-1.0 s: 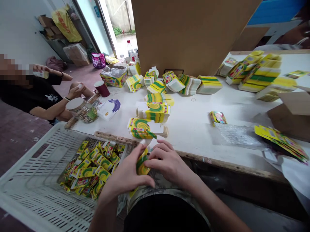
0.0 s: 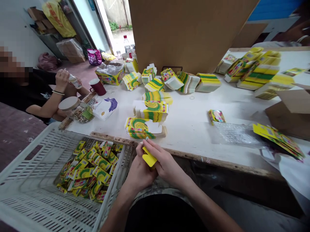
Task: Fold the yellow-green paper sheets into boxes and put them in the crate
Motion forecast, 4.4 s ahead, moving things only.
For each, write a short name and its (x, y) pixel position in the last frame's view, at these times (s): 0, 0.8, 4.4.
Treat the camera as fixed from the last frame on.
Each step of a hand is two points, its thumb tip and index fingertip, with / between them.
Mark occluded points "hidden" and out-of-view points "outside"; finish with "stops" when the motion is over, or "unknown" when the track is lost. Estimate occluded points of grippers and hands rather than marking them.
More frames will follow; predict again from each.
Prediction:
left hand: (155, 165)/(150, 144) (149, 161)/(141, 145) unknown
right hand: (151, 159)/(142, 142) (150, 160)/(147, 142) (145, 163)/(143, 149)

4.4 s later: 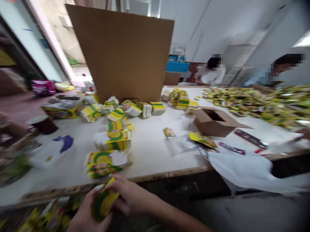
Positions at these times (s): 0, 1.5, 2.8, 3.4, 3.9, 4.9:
yellow-green paper box: hidden (84, 205) (117, 199) (107, 202) (51, 229) hidden
yellow-green paper box: hidden hidden hidden hidden (101, 160) (76, 218)
right hand: (109, 210)/(105, 191) (96, 221)/(99, 203) (116, 198)/(110, 181) (117, 201)/(107, 202) (105, 178)/(102, 167) outside/(97, 213)

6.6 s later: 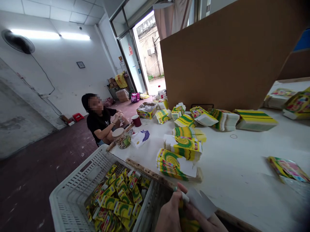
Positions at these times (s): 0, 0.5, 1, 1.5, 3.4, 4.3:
yellow-green paper box: (190, 209) (183, 205) (179, 207) (134, 187) hidden hidden
yellow-green paper box: hidden hidden hidden (172, 159) (162, 198) (175, 198)
left hand: (195, 218)/(188, 199) (190, 220)/(181, 196) (188, 229)/(181, 202) (139, 181)/(134, 179) unknown

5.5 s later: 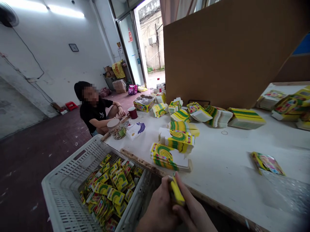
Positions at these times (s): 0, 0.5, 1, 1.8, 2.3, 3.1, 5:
yellow-green paper box: (176, 191) (171, 190) (157, 177) hidden hidden hidden hidden
yellow-green paper box: hidden hidden (168, 155) (164, 152) (161, 156) (164, 176) (179, 193)
left hand: (183, 209)/(179, 186) (174, 205)/(169, 184) (156, 185)/(152, 172) (135, 166)/(138, 165) (148, 172)/(153, 169) (152, 175)/(156, 170) (181, 201)/(173, 177)

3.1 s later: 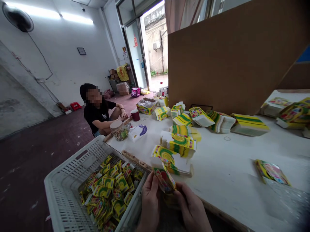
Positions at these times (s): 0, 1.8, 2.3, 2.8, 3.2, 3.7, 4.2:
yellow-green paper box: (165, 179) (179, 197) (188, 202) (182, 203) (173, 199) (141, 169) hidden
left hand: (153, 177)/(158, 173) (181, 205)/(174, 181) (185, 199)/(185, 195) (184, 215)/(179, 188) (180, 215)/(175, 194) (146, 171)/(140, 163) (138, 174)/(140, 172)

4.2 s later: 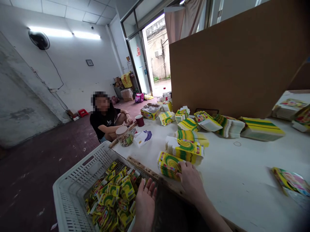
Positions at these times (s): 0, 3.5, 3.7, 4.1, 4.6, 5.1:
yellow-green paper box: (172, 162) (184, 209) (184, 211) (190, 211) hidden hidden
left hand: (145, 181)/(146, 180) outside/(187, 208) outside/(185, 208) (192, 225)/(186, 202) (142, 182)/(149, 180) (161, 187)/(162, 184)
right hand: (181, 173)/(179, 167) (194, 224)/(184, 212) unknown

